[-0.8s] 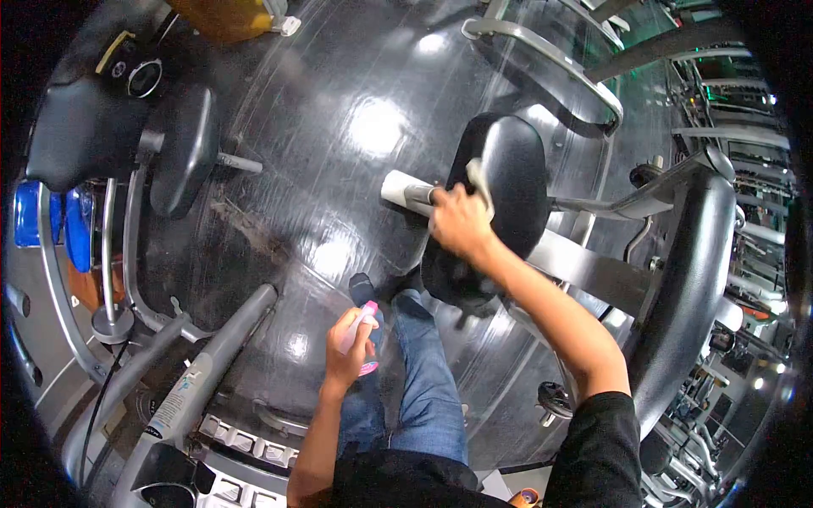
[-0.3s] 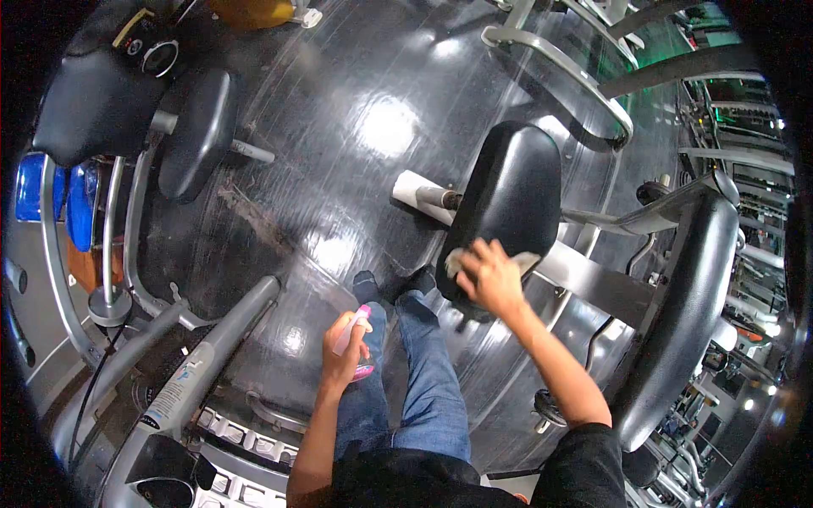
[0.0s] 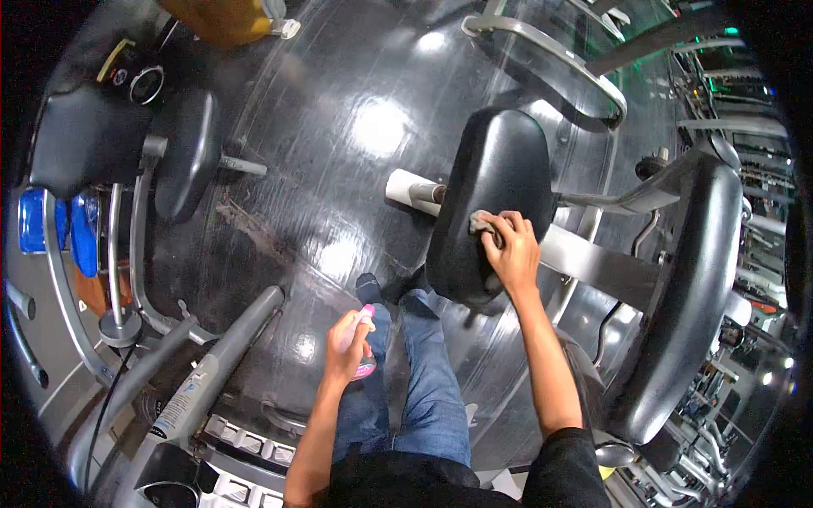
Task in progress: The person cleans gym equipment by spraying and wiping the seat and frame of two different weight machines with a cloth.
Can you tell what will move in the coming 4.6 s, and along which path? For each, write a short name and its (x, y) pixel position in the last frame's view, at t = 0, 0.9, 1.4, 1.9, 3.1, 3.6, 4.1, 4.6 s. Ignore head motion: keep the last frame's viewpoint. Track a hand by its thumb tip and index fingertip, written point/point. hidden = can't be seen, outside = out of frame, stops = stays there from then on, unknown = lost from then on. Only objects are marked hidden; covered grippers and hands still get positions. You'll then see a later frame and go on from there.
clear spray bottle with pink nozzle: (361, 352) (438, 301) (455, 292) (449, 292) (447, 291) (447, 293) (441, 311) (402, 330)
beige cleaning cloth: (485, 225) (503, 276) (498, 273) (501, 283) (447, 318) (495, 295) (506, 288) (465, 274)
left hand: (367, 315)/(370, 326) (478, 246)/(467, 267) (482, 231)/(481, 251) (485, 228)/(479, 258) (479, 227)/(472, 258) (482, 228)/(473, 258) (476, 260)/(467, 284) (425, 279)/(425, 293)
right hand: (484, 237)/(485, 221) (499, 276)/(507, 263) (499, 281)/(504, 268) (501, 283)/(511, 276) (471, 304)/(464, 303) (492, 294)/(501, 288) (502, 286)/(511, 280) (452, 286)/(458, 265)

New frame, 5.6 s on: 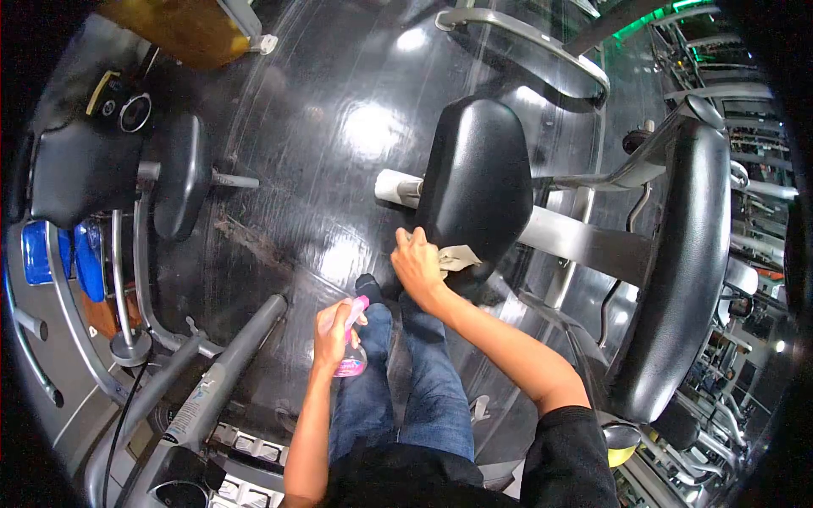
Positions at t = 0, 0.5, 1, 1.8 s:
clear spray bottle with pink nozzle: (349, 347) (350, 345) (363, 342) (385, 332)
beige cleaning cloth: (451, 259) (480, 281) (419, 302) (420, 309)
left hand: (344, 296)/(363, 311) (348, 293)/(363, 308) (365, 290)/(376, 307) (387, 273)/(396, 293)
right hand: (406, 256)/(410, 254) (450, 302)/(440, 291) (450, 295)/(444, 293) (440, 288)/(427, 288)

